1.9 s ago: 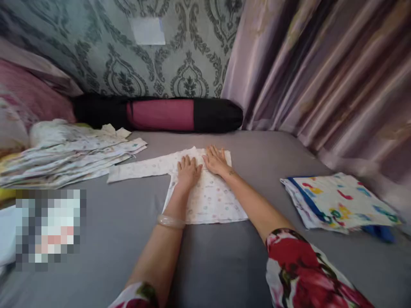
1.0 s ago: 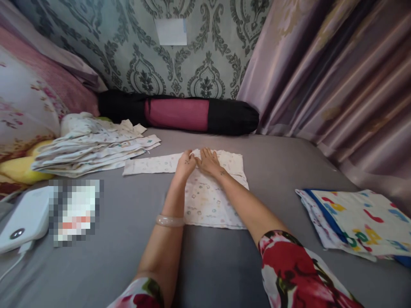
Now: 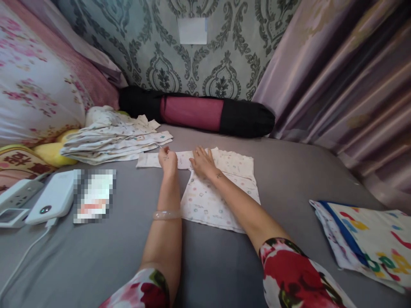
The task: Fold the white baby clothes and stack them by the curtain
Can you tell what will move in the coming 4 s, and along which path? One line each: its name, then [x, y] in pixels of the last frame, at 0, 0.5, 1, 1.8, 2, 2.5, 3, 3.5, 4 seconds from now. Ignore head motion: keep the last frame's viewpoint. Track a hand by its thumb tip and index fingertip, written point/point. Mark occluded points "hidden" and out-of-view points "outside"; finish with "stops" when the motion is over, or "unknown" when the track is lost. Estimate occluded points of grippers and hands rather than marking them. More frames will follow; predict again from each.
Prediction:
left hand: [170, 152]/[169, 146] [145, 161]/[137, 158] [152, 147]/[153, 149] [147, 144]/[146, 139] [154, 138]/[153, 134] [207, 140]/[206, 141] [206, 150]/[209, 147] [197, 157]/[199, 150] [200, 161]/[202, 153]
right hand: [190, 158]/[191, 152] [163, 164]/[163, 166] [165, 162]/[160, 165] [188, 165]/[194, 154] [184, 166]/[194, 152] [230, 152]/[224, 155] [231, 160]/[232, 156] [241, 163]/[243, 155] [247, 167]/[249, 158]

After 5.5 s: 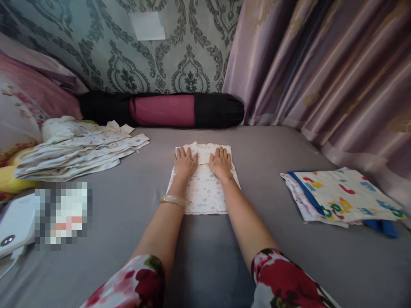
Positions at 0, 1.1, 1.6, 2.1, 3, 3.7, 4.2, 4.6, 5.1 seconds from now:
left hand: [196, 155]/[190, 148] [197, 155]/[195, 147] [199, 154]/[196, 147] [199, 154]/[196, 145] [189, 179]/[189, 167] [175, 169]/[172, 170] [175, 170]/[174, 169] [175, 174]/[169, 177] [174, 201]/[163, 207]
right hand: [211, 155]/[216, 148] [211, 152]/[211, 144] [210, 153]/[210, 145] [210, 153]/[212, 145] [209, 176]/[209, 164] [231, 168]/[232, 168] [234, 168]/[234, 163] [235, 175]/[237, 167] [239, 201]/[237, 190]

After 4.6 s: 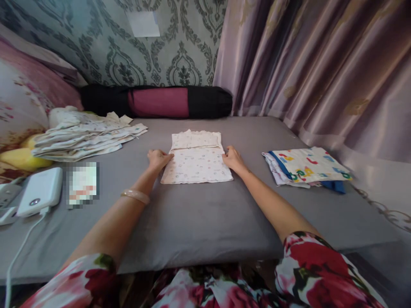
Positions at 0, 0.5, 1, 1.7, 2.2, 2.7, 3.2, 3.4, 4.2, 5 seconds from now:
white patterned baby shirt: [196, 158] [197, 158] [198, 157] [196, 148] [197, 143] stops
left hand: [173, 154]/[167, 158] [172, 173]/[163, 179] [171, 171]/[172, 172] [172, 148]/[171, 152] [173, 136]/[174, 139] [175, 132]/[176, 134] [176, 133]/[176, 136] [176, 133]/[174, 137] [173, 151]/[170, 155] [193, 139]/[193, 132]
right hand: [224, 155]/[226, 149] [227, 173]/[226, 165] [231, 180]/[225, 174] [225, 146]/[225, 149] [222, 136]/[222, 138] [220, 132]/[222, 134] [220, 134]/[223, 136] [221, 132]/[223, 138] [222, 150]/[223, 152] [195, 139]/[193, 132]

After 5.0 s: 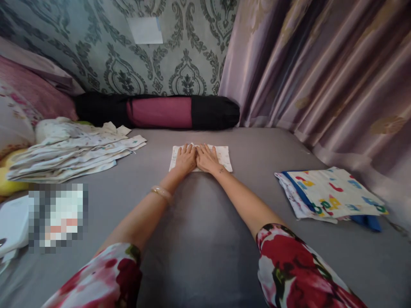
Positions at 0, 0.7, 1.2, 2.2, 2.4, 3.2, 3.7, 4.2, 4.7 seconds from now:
left hand: [195, 156]/[196, 147] [195, 156]/[191, 149] [191, 156]/[186, 149] [185, 155]/[179, 149] [186, 152]/[179, 147] [191, 154]/[184, 147] [193, 157]/[188, 151] [200, 160]/[197, 152] [192, 157]/[195, 152]
right hand: [197, 156]/[196, 147] [200, 156]/[203, 147] [212, 155]/[216, 147] [216, 154]/[221, 148] [214, 151]/[219, 145] [208, 152]/[213, 145] [206, 155]/[210, 148] [203, 157]/[204, 150] [198, 154]/[200, 147]

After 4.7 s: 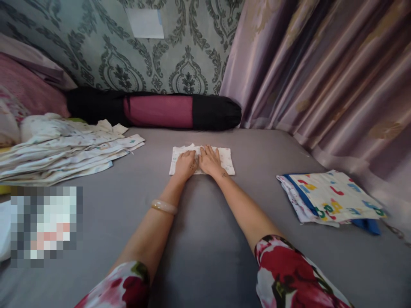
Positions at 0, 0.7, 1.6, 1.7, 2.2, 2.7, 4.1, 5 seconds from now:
left hand: [194, 159]/[196, 153] [169, 154]/[170, 151] [164, 155]/[166, 153] [164, 155]/[166, 153] [160, 154]/[163, 152] [171, 152]/[173, 148] [195, 158]/[194, 153] [196, 158]/[194, 153]
right hand: [200, 156]/[201, 148] [189, 156]/[192, 148] [178, 157]/[180, 150] [178, 158]/[181, 150] [169, 158]/[171, 150] [181, 156]/[181, 147] [205, 154]/[209, 146] [218, 153]/[225, 148]

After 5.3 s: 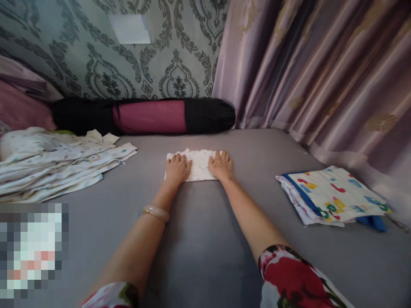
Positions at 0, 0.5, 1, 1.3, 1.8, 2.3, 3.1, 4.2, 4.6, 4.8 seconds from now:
white patterned baby shirt: [199, 165] [198, 167] [197, 166] [197, 162] [203, 154] [203, 189] stops
left hand: [190, 161]/[185, 158] [177, 156]/[180, 154] unknown
right hand: [212, 157]/[218, 152] [218, 155]/[216, 153] [219, 154]/[217, 151] [222, 150]/[218, 148] [234, 147]/[230, 143] [238, 198]/[232, 197] [202, 185]/[200, 173] [213, 180]/[215, 170] [218, 178]/[222, 169] [220, 178]/[226, 169]

